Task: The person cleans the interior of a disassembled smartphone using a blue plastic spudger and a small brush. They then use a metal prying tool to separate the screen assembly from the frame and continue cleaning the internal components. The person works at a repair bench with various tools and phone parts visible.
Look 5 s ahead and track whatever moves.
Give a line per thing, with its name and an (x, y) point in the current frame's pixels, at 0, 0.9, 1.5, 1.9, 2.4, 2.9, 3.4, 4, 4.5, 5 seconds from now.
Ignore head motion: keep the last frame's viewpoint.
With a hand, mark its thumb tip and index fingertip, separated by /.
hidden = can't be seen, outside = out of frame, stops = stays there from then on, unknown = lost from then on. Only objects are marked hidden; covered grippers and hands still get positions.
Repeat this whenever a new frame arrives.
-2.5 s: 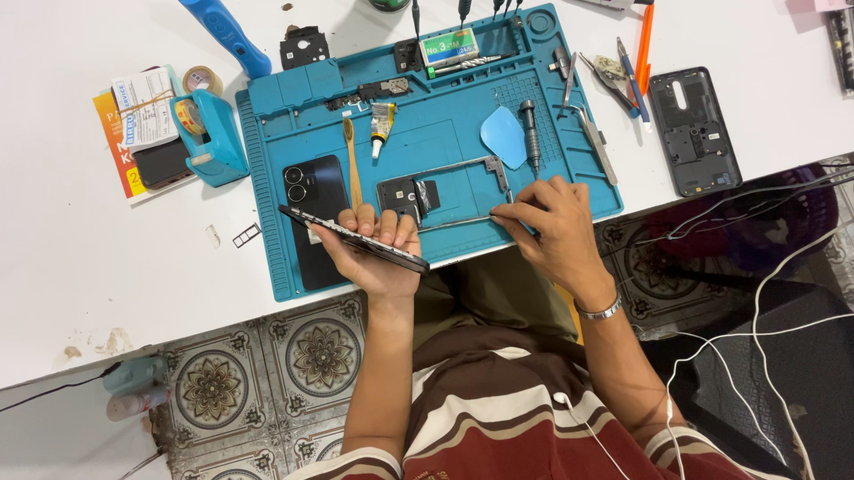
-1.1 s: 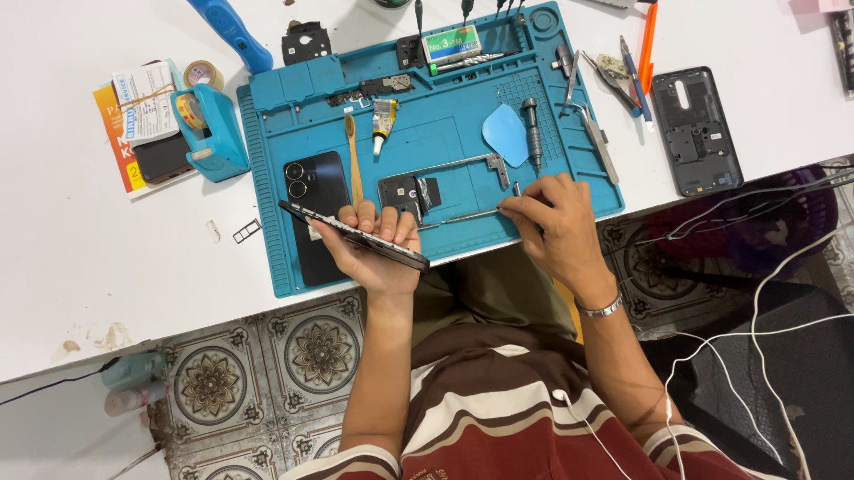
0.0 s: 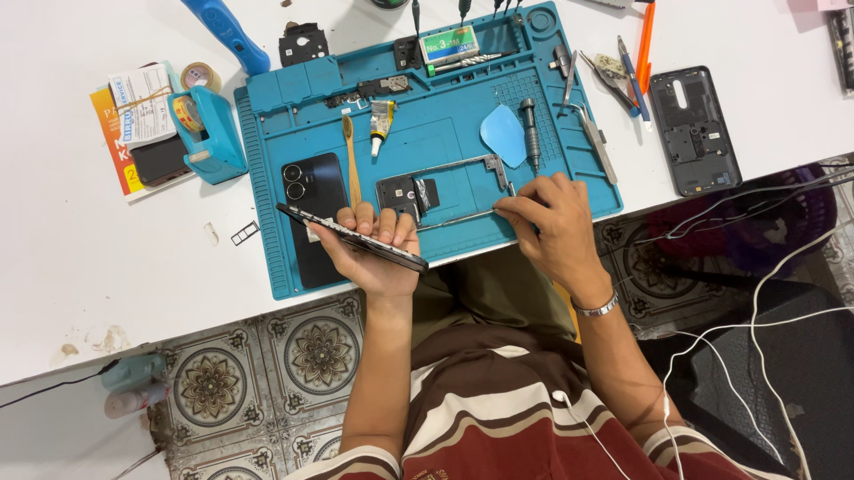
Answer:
opened smartphone with exposed battery: (352, 237) (352, 238) (351, 237) (352, 237) (352, 238) (352, 238) (352, 239) (353, 238) (353, 238) (359, 254)
left hand: (311, 227)/(351, 230) (312, 228)/(351, 230) (310, 228)/(351, 229) (310, 228)/(350, 231) (311, 228)/(351, 231) (310, 227)/(353, 231) (311, 228)/(352, 231) (311, 228)/(353, 231) (312, 228)/(355, 231) (307, 251)/(358, 216)
right hand: (500, 211)/(499, 206) (500, 210)/(498, 206) (496, 211)/(495, 207) (497, 212)/(496, 207) (495, 214)/(495, 209) (495, 216)/(497, 210) (494, 218)/(496, 206) (499, 217)/(518, 197) (499, 216)/(517, 186) (505, 212)/(531, 159)

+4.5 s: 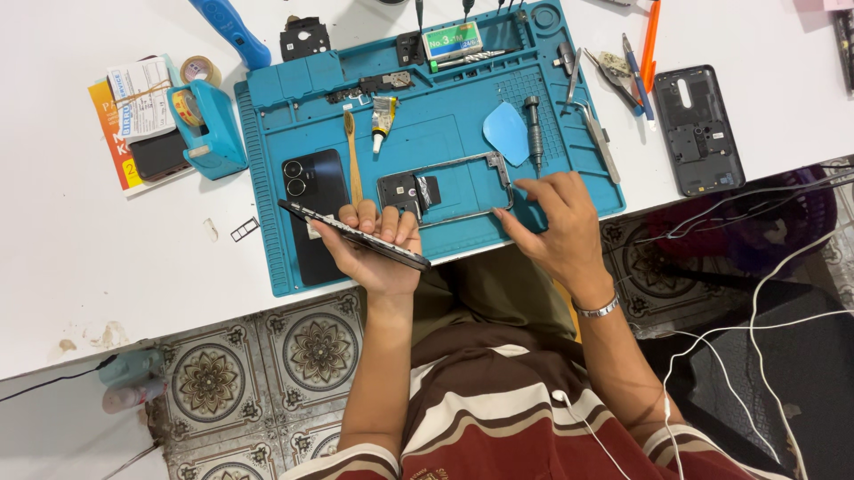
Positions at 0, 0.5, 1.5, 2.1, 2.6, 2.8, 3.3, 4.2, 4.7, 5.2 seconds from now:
opened smartphone with exposed battery: (354, 235) (359, 251) (351, 242) (351, 244) (365, 258) (369, 260) (368, 252) (377, 244) (377, 237) (401, 207)
wooden toothbrush: (354, 164) (354, 164) (354, 164) (354, 164) (354, 164) (354, 164) (354, 164) (368, 105) (377, 69) (470, 159)
left hand: (312, 225)/(355, 228) (307, 247)/(359, 213) (281, 237)/(367, 210) (280, 233)/(355, 201) (299, 275)/(365, 226) (299, 274)/(369, 225) (299, 256)/(368, 218) (322, 247)/(367, 208) (319, 228)/(372, 200) (347, 176)/(414, 142)
right hand: (500, 214)/(518, 184) (506, 210)/(533, 157) (537, 161)/(555, 137) (519, 176)/(530, 154) (520, 172)/(528, 150) (439, 183)/(426, 164) (368, 167)/(371, 128) (347, 147)/(362, 133) (371, 101)/(384, 79) (476, 172)/(478, 151)

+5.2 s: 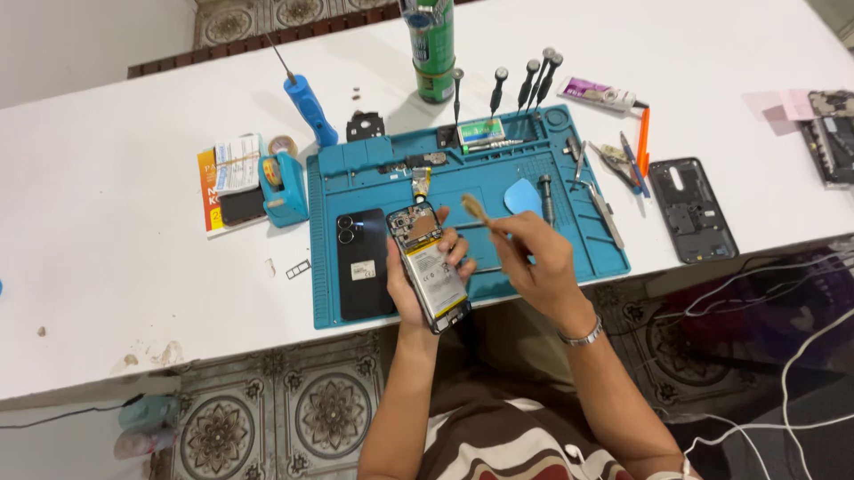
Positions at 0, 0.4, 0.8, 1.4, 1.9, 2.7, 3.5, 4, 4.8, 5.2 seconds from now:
opened smartphone with exposed battery: (428, 267) (424, 260) (430, 258) (433, 265) (436, 265) (433, 264) (444, 266) (448, 267) (458, 278) (455, 274)
wooden toothbrush: (491, 224) (496, 276) (456, 286) (450, 271) (459, 239) (463, 241) (466, 239) (469, 239) (480, 248) (472, 246)
left hand: (383, 237)/(443, 212) (372, 251)/(415, 212) (377, 255)/(392, 212) (380, 250)/(406, 209) (378, 250)/(412, 209) (372, 253)/(409, 209) (395, 245)/(436, 207) (396, 245)/(433, 204) (422, 250)/(460, 215) (420, 243)/(452, 210)
right hand: (497, 238)/(499, 220) (494, 289)/(482, 261) (478, 303)/(467, 270) (472, 292)/(467, 263) (480, 266)/(476, 241) (481, 263)/(479, 239) (484, 261)/(484, 236) (484, 265)/(484, 242) (494, 268)/(494, 245) (487, 268)/(486, 245)

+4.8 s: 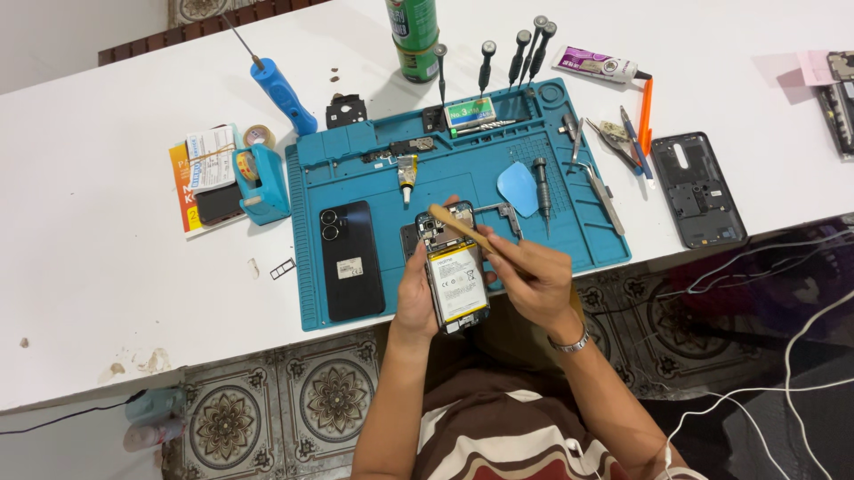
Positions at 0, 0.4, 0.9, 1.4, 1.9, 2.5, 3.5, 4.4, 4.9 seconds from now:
left hand: (414, 240)/(453, 201) (412, 233)/(444, 195) (410, 234)/(441, 197) (404, 235)/(433, 196) (399, 229)/(435, 195) (395, 231)/(433, 196) stops

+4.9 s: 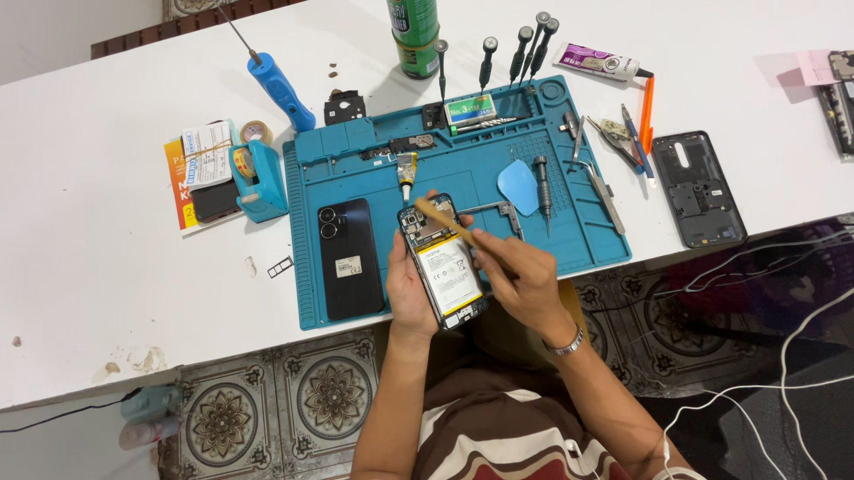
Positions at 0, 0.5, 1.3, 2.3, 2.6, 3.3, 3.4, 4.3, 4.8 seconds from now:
opened smartphone with exposed battery: (442, 261) (439, 261) (436, 260) (440, 261) (435, 258) (394, 253) stops
wooden toothbrush: (460, 231) (455, 259) (465, 248) (471, 240) (470, 241) (499, 270) (500, 277) (579, 194) (564, 202)
left hand: (393, 231)/(433, 195) (389, 233)/(430, 195) (375, 240)/(425, 195) (386, 236)/(428, 195) (385, 235)/(429, 201) (335, 255)/(381, 199) (346, 252)/(378, 203) (341, 254)/(381, 216) (340, 254)/(382, 217)
right hand: (478, 257)/(474, 232) (475, 269)/(471, 248) (478, 259)/(482, 241) (483, 253)/(489, 244) (483, 254)/(491, 246) (514, 280)/(519, 273) (514, 283)/(519, 275) (592, 203)/(596, 198) (569, 219)/(580, 212)

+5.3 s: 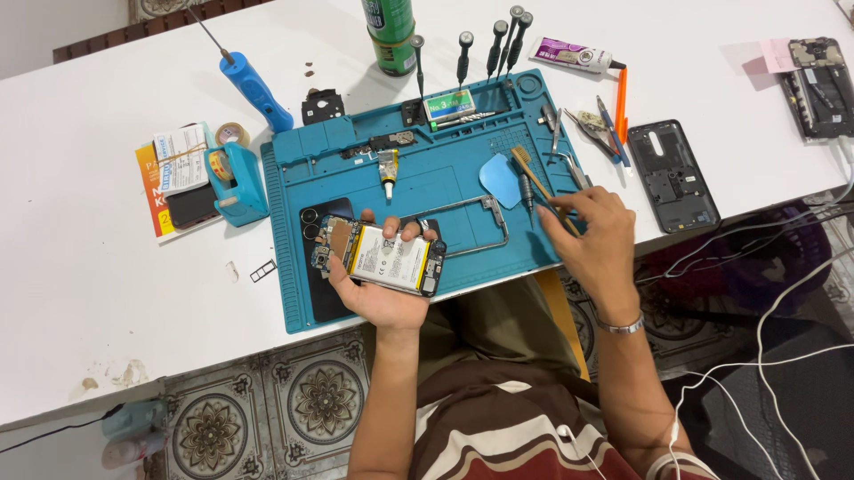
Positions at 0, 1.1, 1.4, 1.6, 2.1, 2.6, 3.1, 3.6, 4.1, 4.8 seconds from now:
opened smartphone with exposed battery: (379, 256) (396, 251) (406, 247) (402, 249) (396, 251) (389, 254) (377, 252) stops
thin blue-handled prying blade: (612, 131) (612, 131) (612, 131) (612, 131) (607, 132) (588, 219) (520, 253) (498, 247) (496, 255) (493, 258)
left hand: (328, 255)/(368, 216) (350, 243)/(391, 206) (364, 232)/(408, 203) (361, 232)/(402, 206) (357, 237)/(399, 209) (357, 253)/(384, 209) (405, 267)/(365, 212) stops
right hand: (540, 210)/(550, 203) (484, 211)/(474, 202) (489, 211)/(480, 201) (555, 173)/(550, 162) (618, 157)/(629, 154) (588, 206)/(586, 205) (505, 255)/(509, 254) (485, 249)/(479, 257) (481, 259)/(471, 265) (480, 260)/(470, 263)

